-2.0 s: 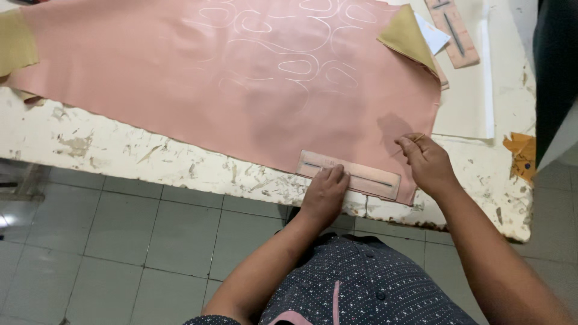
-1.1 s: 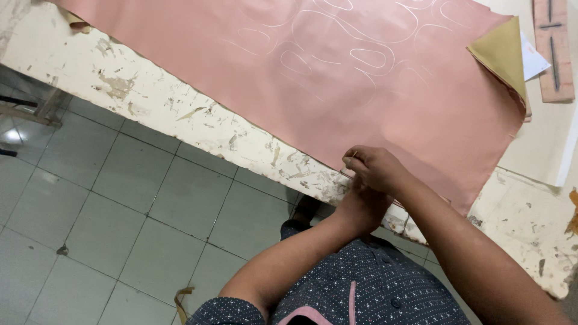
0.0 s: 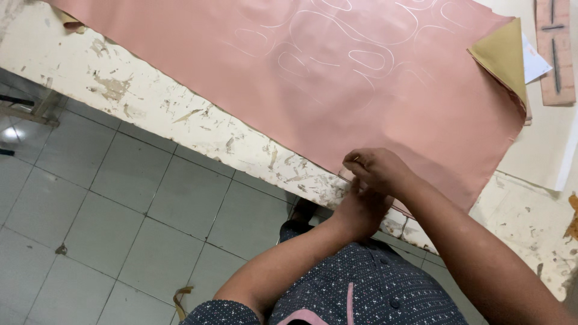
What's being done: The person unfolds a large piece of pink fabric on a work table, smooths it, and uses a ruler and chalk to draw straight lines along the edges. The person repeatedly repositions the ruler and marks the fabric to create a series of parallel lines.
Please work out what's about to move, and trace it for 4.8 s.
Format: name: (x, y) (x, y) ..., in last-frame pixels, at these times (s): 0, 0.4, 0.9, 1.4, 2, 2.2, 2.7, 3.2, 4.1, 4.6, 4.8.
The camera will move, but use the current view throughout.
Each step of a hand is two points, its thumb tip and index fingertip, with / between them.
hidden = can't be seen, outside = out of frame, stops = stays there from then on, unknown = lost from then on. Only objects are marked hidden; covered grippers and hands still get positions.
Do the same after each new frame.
thin gold marking pen: (351, 161) (367, 148) (435, 189) (462, 207) (451, 238) (453, 239) (456, 241) (441, 234) hidden hidden hidden
left hand: (378, 212)/(387, 194) (384, 212)/(391, 190) (393, 222)/(404, 196) (392, 220)/(412, 200) (390, 213)/(411, 202) (387, 209)/(409, 206) (387, 211)/(407, 209) (390, 200)/(394, 203) (418, 187)/(398, 196) (413, 190)/(397, 195) (409, 191)/(396, 195)
right hand: (348, 164)/(348, 160) (362, 153)/(361, 148) (432, 193)/(431, 188) (458, 208)/(456, 203) (447, 237)/(445, 232) (445, 237)/(445, 233) (446, 237)/(445, 233) (429, 228)/(427, 221) (364, 201)/(359, 189) (361, 202)/(357, 185) (366, 202)/(362, 187)

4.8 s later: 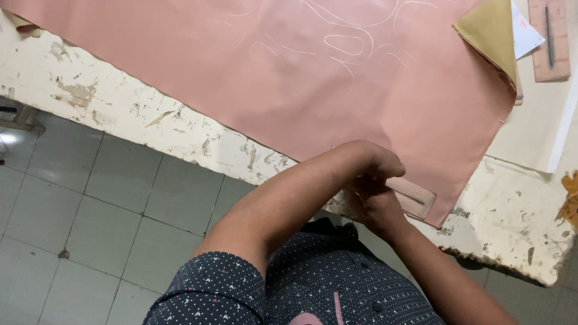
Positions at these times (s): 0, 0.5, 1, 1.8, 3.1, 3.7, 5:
slotted tan ruler template: (387, 186) (379, 183) (377, 179) (379, 178) (380, 178) (393, 160) (387, 159)
thin gold marking pen: hidden (448, 226) (440, 209) (356, 165) (441, 193) (460, 180) hidden
left hand: (396, 181)/(384, 184) (380, 194)/(370, 191) (365, 215)/(373, 187) (360, 217)/(370, 187) (335, 156)/(339, 151) (342, 140)/(339, 124) (330, 135)/(332, 119)
right hand: (350, 196)/(345, 181) (440, 223)/(439, 217) (435, 209)/(434, 205) (355, 167)/(350, 159) (417, 206)/(436, 188) (438, 180)/(453, 180) (422, 195)/(444, 165)

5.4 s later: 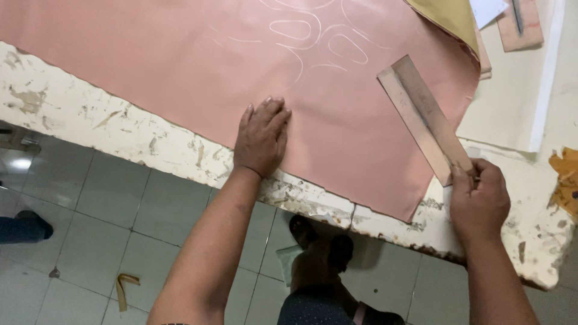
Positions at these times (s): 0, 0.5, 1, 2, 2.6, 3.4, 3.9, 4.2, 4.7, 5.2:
large pink fabric sheet: (212, 41) (212, 41) (212, 41) (212, 41) (212, 41) outside outside outside (169, 16) (161, 19)
slotted tan ruler template: (425, 121) (430, 117) (428, 120) (282, 102) (365, 99) (253, 112) (300, 67) (277, 91) (266, 105) (258, 99)
thin gold marking pen: (459, 167) (458, 167) hidden hidden hidden hidden hidden hidden (257, 157) hidden
left hand: (285, 127)/(288, 111) (288, 128)/(280, 101) (279, 132)/(273, 109) (220, 139)/(214, 108) (165, 117)/(166, 99) outside unknown
right hand: (455, 170)/(471, 161) (461, 171)/(482, 158) (453, 170)/(474, 158) (318, 133)/(318, 143) (361, 130)/(368, 128) (238, 148)/(246, 149) (284, 99)/(276, 98) (260, 128)/(253, 130) (251, 137)/(249, 141) (245, 134)/(240, 142)

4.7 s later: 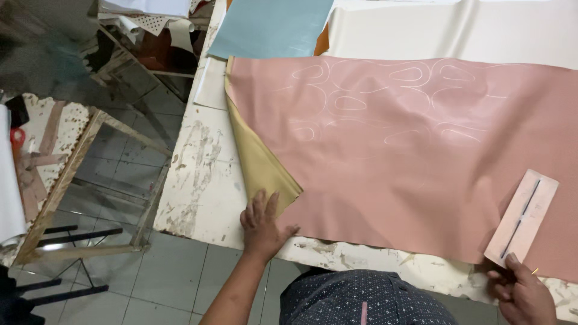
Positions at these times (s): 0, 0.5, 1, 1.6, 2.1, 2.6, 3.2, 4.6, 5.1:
large pink fabric sheet: (470, 162) (453, 167) (416, 165) (472, 168) (469, 169) (458, 174) (305, 173) stops
slotted tan ruler template: (521, 218) (523, 216) (518, 215) (541, 243) (465, 239) (396, 227) (302, 209) (270, 213) (269, 212)
thin gold marking pen: (533, 272) hidden hidden hidden hidden hidden hidden (327, 228) (326, 232)
left hand: (288, 221)/(266, 190) (259, 220)/(244, 201) (196, 205)/(205, 206) (199, 205)/(199, 207) (211, 207)/(202, 217) (208, 197)/(204, 199) (219, 209)/(210, 198) (220, 216)/(224, 206) (219, 216)/(223, 206)
right hand: (512, 250)/(502, 252) (510, 249)/(501, 256) (513, 244)/(495, 251) (543, 284)/(544, 283) (511, 276)/(521, 272) (445, 251)/(456, 239) (338, 221)/(352, 215) (318, 231)/(320, 216) (317, 231)/(316, 218)

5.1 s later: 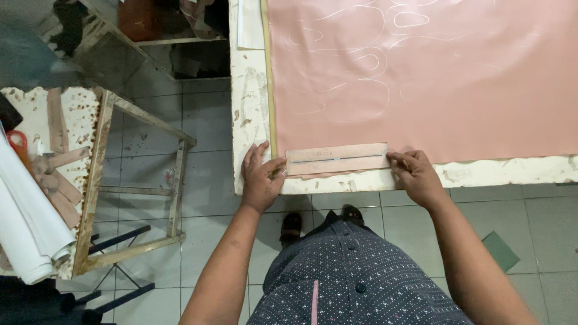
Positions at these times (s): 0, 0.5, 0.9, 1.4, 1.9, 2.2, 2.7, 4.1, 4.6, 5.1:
thin gold marking pen: (404, 165) (404, 163) (404, 163) (405, 169) (403, 169) (404, 169) (404, 170) (400, 174) (398, 174) (330, 143)
left hand: (284, 175)/(285, 163) (283, 174)/(277, 157) (285, 175)/(283, 160) (285, 175)/(286, 163) (285, 175)/(285, 162) (285, 175)/(286, 162) (286, 176)/(287, 164) (285, 175)/(287, 166) (345, 194)/(346, 167) (344, 197)/(345, 166)
right hand: (393, 166)/(388, 153) (394, 168)/(389, 153) (393, 168)/(388, 153) (394, 171)/(390, 160) (394, 171)/(387, 157) (394, 173)/(388, 157) (395, 174)/(389, 158) (392, 177)/(389, 161) (389, 179)/(390, 159) (332, 148)/(332, 144)

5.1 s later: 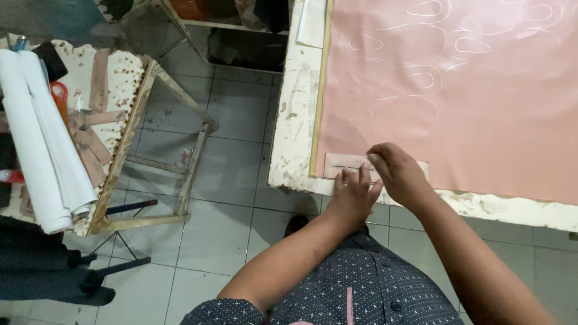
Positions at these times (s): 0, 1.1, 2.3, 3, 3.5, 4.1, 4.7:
thin gold marking pen: (372, 153) (330, 149) (433, 162) (438, 195) (355, 184) (345, 188) (383, 191)
left hand: (370, 209)/(377, 179) (364, 203)/(379, 179) (372, 196)/(384, 178) (375, 181)/(380, 178) (387, 159)/(374, 178) (387, 161)/(374, 178) (389, 169)/(375, 178)
right hand: (374, 159)/(372, 155) (331, 150)/(333, 151) (439, 160)/(440, 160) (437, 191)/(438, 188) (353, 191)/(345, 181) (343, 192)/(336, 182) (382, 194)/(380, 186)

